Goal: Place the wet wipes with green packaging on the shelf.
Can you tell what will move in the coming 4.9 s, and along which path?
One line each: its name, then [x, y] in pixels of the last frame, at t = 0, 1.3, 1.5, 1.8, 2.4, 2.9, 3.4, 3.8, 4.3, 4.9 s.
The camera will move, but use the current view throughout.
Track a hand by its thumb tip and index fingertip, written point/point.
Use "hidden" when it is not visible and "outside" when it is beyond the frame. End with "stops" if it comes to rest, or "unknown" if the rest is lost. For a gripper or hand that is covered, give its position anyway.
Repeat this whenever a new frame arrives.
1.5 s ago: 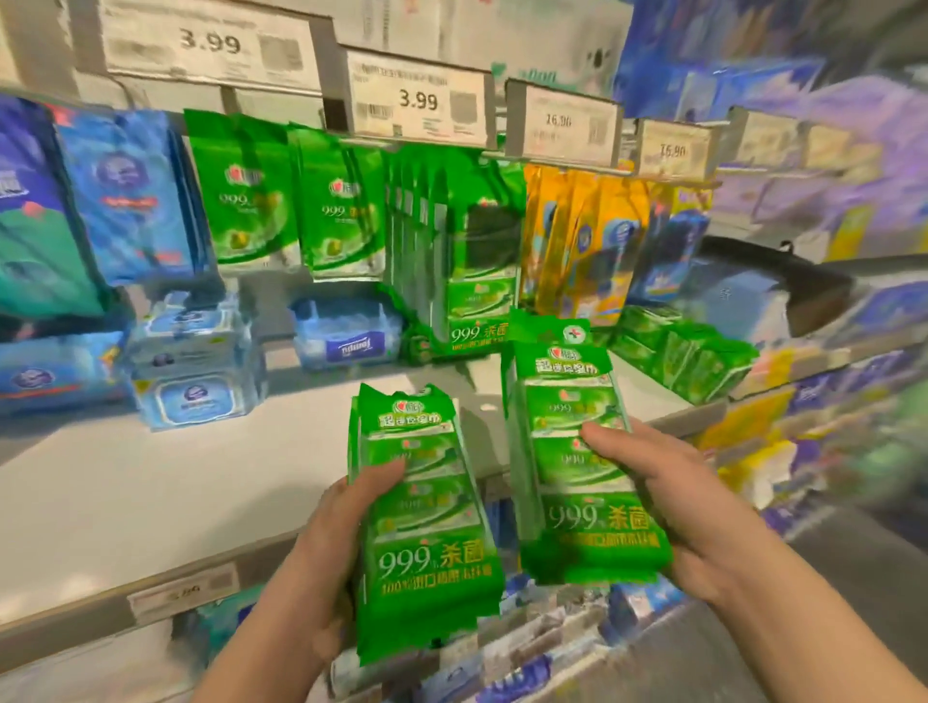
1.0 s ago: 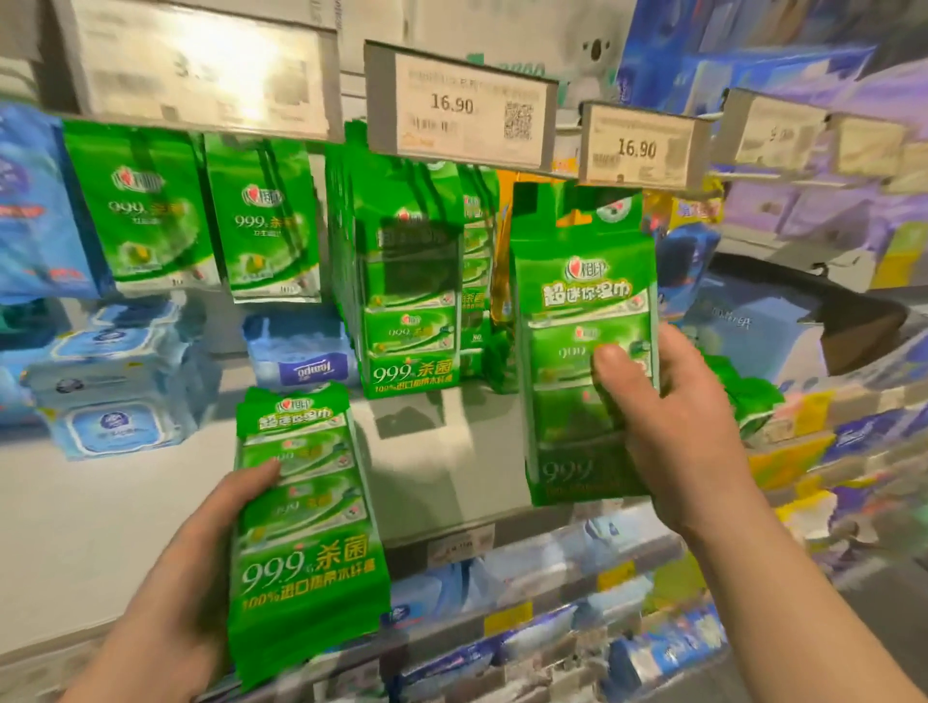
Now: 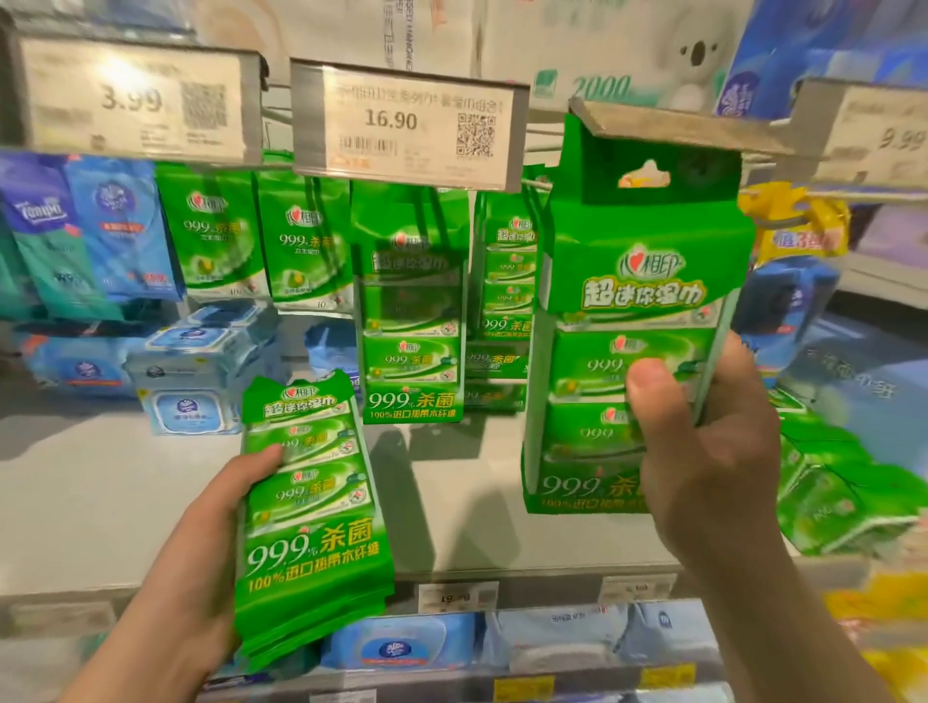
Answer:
large green wet wipes multipack: [635, 319] [513, 295] [510, 293] [496, 286] stops
large green wet wipes multipack: [309, 515] [204, 584] [142, 614] [152, 607] [246, 592] [444, 502] [631, 351] [609, 348] [591, 365] [534, 312]
large green wet wipes multipack: hidden hidden hidden hidden [212, 595] [256, 532] [274, 517] [276, 516] [284, 521] [273, 523]
left hand: [347, 388]/[324, 464] [297, 438]/[265, 512] [252, 439]/[262, 521] [183, 469]/[265, 503] [239, 486]/[296, 490] [267, 484]/[271, 478] [271, 470]/[281, 467] [283, 488]/[294, 471] [292, 490]/[301, 474] [275, 475]/[287, 473]
right hand: [644, 369]/[632, 341] [529, 302]/[547, 316] [522, 314]/[535, 324] [529, 380]/[521, 392] [294, 555]/[358, 566] [531, 512]/[535, 442] [643, 395]/[656, 356] [637, 390]/[644, 347] [613, 409]/[599, 393] [559, 367]/[545, 382]

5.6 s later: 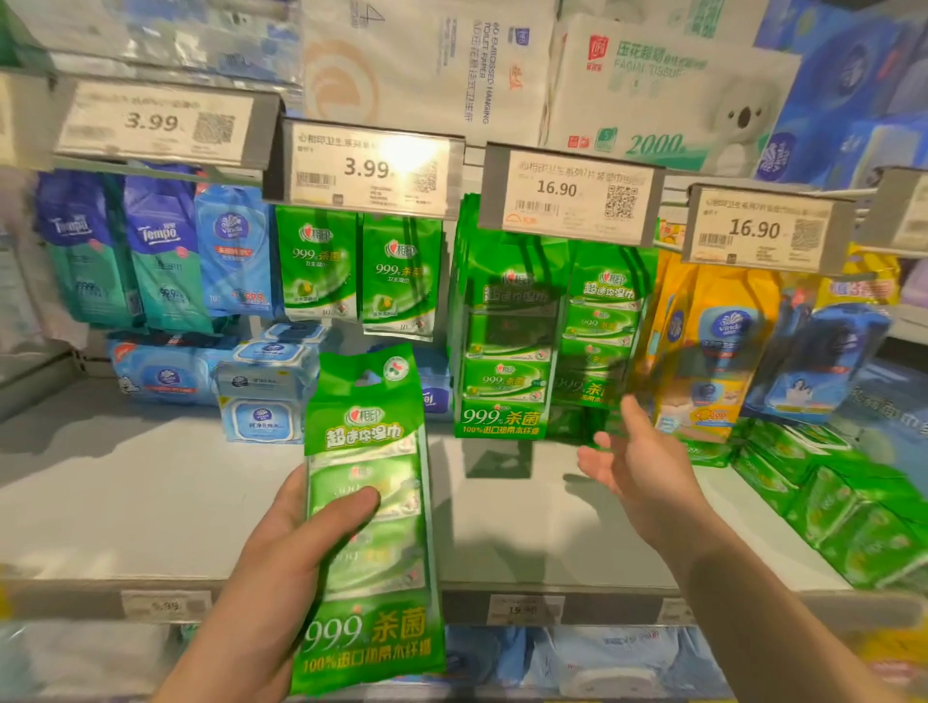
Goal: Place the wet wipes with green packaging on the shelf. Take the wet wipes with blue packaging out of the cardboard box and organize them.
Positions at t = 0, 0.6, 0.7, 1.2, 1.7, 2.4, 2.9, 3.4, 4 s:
large green wet wipes multipack: [368, 519] [657, 490] [693, 486] [779, 364] [728, 401] [649, 349] [638, 343] [638, 343] hidden
left hand: [379, 512]/[390, 457] [641, 510]/[592, 402] [666, 512]/[630, 407] [715, 448]/[677, 355] [683, 446]/[672, 386] [615, 416]/[617, 414] [611, 428]/[548, 417] [524, 563]/[451, 499] outside
right hand: [618, 400]/[608, 414] [617, 556]/[641, 502] [648, 535]/[660, 495] [743, 444]/[721, 401] [710, 439]/[692, 421] [654, 416]/[621, 425] [641, 428]/[618, 443] [553, 534]/[540, 511] outside

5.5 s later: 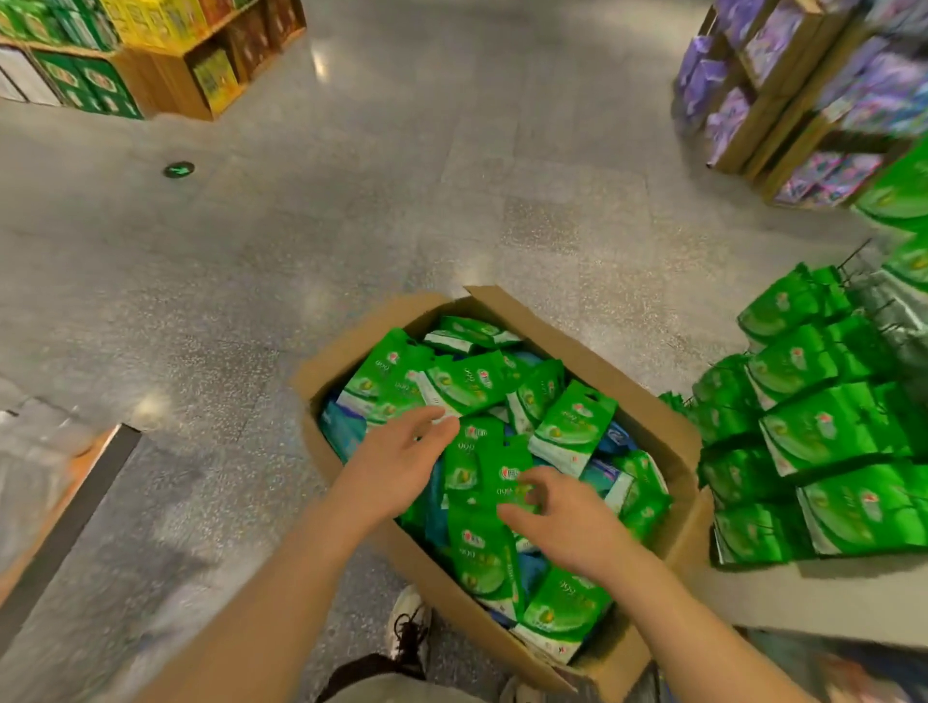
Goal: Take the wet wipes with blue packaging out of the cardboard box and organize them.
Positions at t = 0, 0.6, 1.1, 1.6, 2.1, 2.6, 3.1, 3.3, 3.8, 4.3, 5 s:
bunch of small green wet wipes packs: [484, 551] [480, 462] [405, 465] [405, 428] [368, 446] [342, 449] [368, 436] [423, 432] [399, 439] [397, 428] [390, 428]
small green wet wipes pack: [508, 486] [504, 482] [502, 480] [433, 446] [369, 442] [344, 447] [372, 434] hidden hidden hidden hidden
small green wet wipes pack: [464, 384] [464, 384] [464, 384] [464, 384] [460, 384] [466, 388] [421, 393] [426, 418] [399, 434] [397, 423] [390, 423]
small green wet wipes pack: [573, 426] [573, 426] [573, 426] [573, 426] [573, 426] [573, 426] [573, 426] [573, 426] [569, 421] [548, 391] [526, 382]
left hand: [455, 417]/[449, 405] [479, 472]/[482, 449] [413, 463]/[419, 450] [435, 429]/[447, 424] [364, 413]/[386, 428] [341, 415]/[359, 428] [362, 388]/[388, 405] [433, 393]/[447, 400] [407, 413]/[422, 419] [403, 400]/[418, 406] [392, 404]/[407, 411]
right hand: [495, 507]/[514, 477] [500, 438]/[488, 441] [470, 507]/[509, 478] [396, 457]/[442, 413] [451, 371]/[462, 401] [439, 366]/[467, 401] [426, 386]/[432, 378] [427, 414]/[436, 385] [545, 414]/[575, 440] [555, 376]/[546, 392] [510, 368]/[512, 381]

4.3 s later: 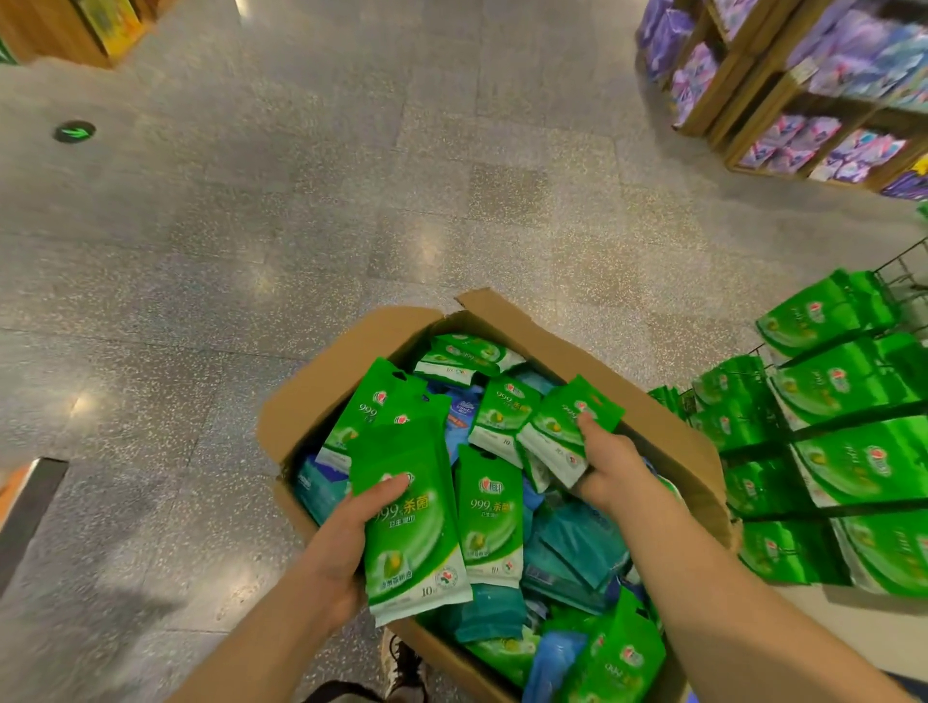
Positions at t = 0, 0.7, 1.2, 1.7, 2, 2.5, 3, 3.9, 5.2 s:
bunch of small green wet wipes packs: [407, 525] [400, 527] [440, 534] [501, 560] [505, 550] [454, 529] [415, 508] [384, 525] [381, 551]
small green wet wipes pack: [407, 519] [398, 523] [440, 535] hidden hidden hidden hidden hidden hidden
small green wet wipes pack: [568, 429] [543, 422] [561, 439] [516, 517] [510, 521] [444, 503] [407, 486] [383, 508] hidden
small green wet wipes pack: [616, 655] [616, 655] [616, 655] [616, 655] [616, 655] [603, 662] [583, 579] [514, 532] [388, 507]
small green wet wipes pack: [490, 516] [490, 516] [490, 516] [490, 516] [490, 516] [490, 516] [490, 516] [490, 516] [507, 525]
left hand: [413, 487]/[428, 485] [400, 496]/[418, 496] [438, 469]/[420, 472] [493, 474]/[514, 467] [520, 532]/[525, 488] [427, 473]/[462, 477] [388, 468]/[426, 459] [375, 501]/[405, 491] [326, 496]/[426, 469]
right hand: [576, 412]/[564, 429] [523, 405]/[527, 420] [544, 451]/[533, 418] [495, 516]/[505, 472] [552, 484]/[538, 461] [596, 673]/[640, 616] [577, 550]/[585, 527] [495, 501]/[516, 486] [478, 530]/[500, 521]

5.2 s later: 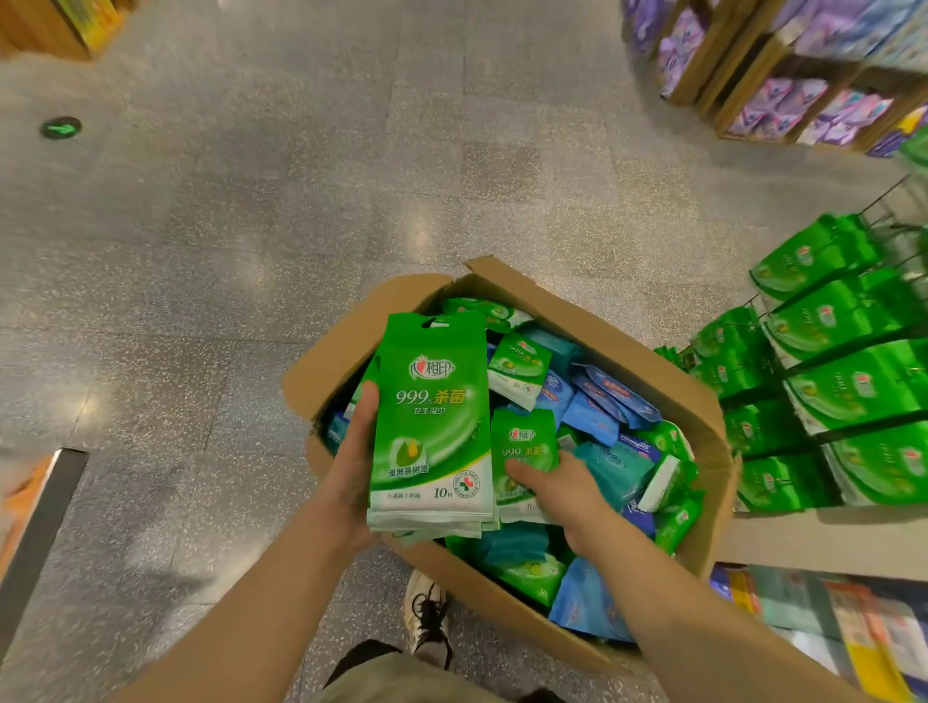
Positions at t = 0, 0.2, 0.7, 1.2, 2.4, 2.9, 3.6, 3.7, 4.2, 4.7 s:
bunch of small green wet wipes packs: [431, 452] [516, 485] outside hidden hidden hidden hidden hidden hidden hidden
small green wet wipes pack: [431, 420] [541, 473] outside hidden hidden hidden hidden hidden hidden hidden
small green wet wipes pack: [525, 464] [590, 488] outside hidden hidden hidden hidden hidden hidden hidden
left hand: [386, 397]/[460, 391] [468, 462]/[541, 433] outside unknown
right hand: [500, 467]/[518, 462] [575, 477]/[579, 470] outside unknown

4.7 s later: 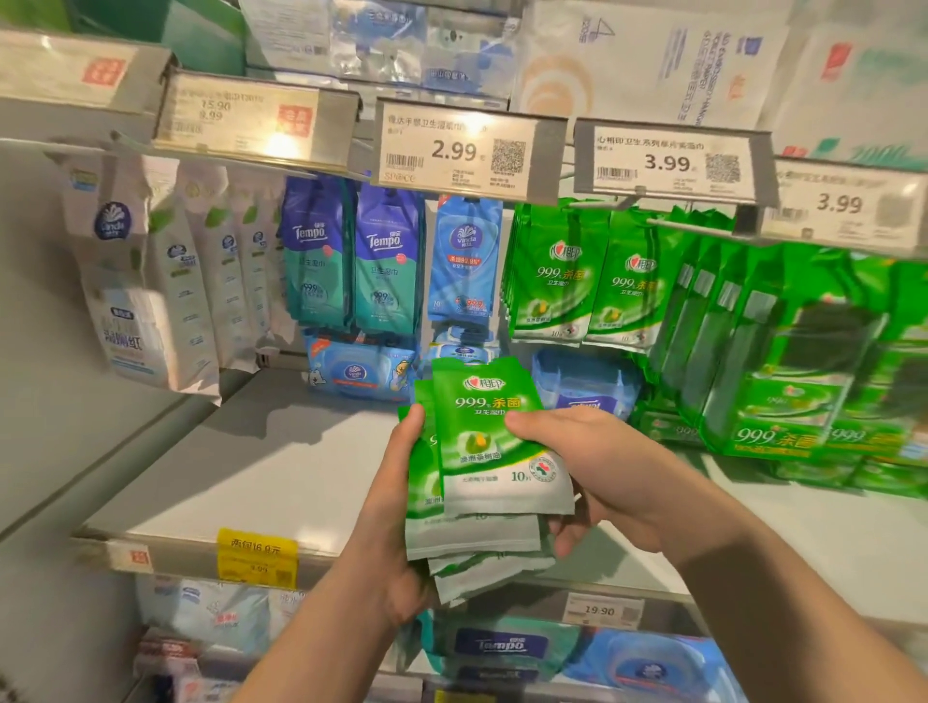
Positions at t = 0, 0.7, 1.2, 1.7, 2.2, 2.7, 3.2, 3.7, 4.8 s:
bunch of small green wet wipes packs: [457, 496] [483, 466] [499, 467] [486, 460] [472, 461] [482, 486] [473, 487] [471, 470] [445, 471]
small green wet wipes pack: hidden [480, 452] [494, 456] [480, 449] [468, 448] [493, 462] [560, 410] [646, 288] [565, 282]
small green wet wipes pack: [497, 436] [746, 330] [732, 347] [673, 314] [653, 289] [640, 282] stops
left hand: [423, 404]/[501, 423] [452, 407]/[489, 433] [471, 411]/[510, 433] [456, 405]/[497, 425] [441, 402]/[481, 425] [463, 417]/[519, 435] [479, 442]/[515, 446] [467, 425]/[493, 436] [439, 436]/[464, 436]
right hand: [494, 421]/[494, 463] [759, 358]/[745, 344] [756, 363]/[727, 375] [658, 355]/[640, 362] [648, 322]/[641, 337] [507, 430]/[526, 488] [576, 412]/[568, 423] [674, 315]/[654, 305] [582, 326]/[580, 351]

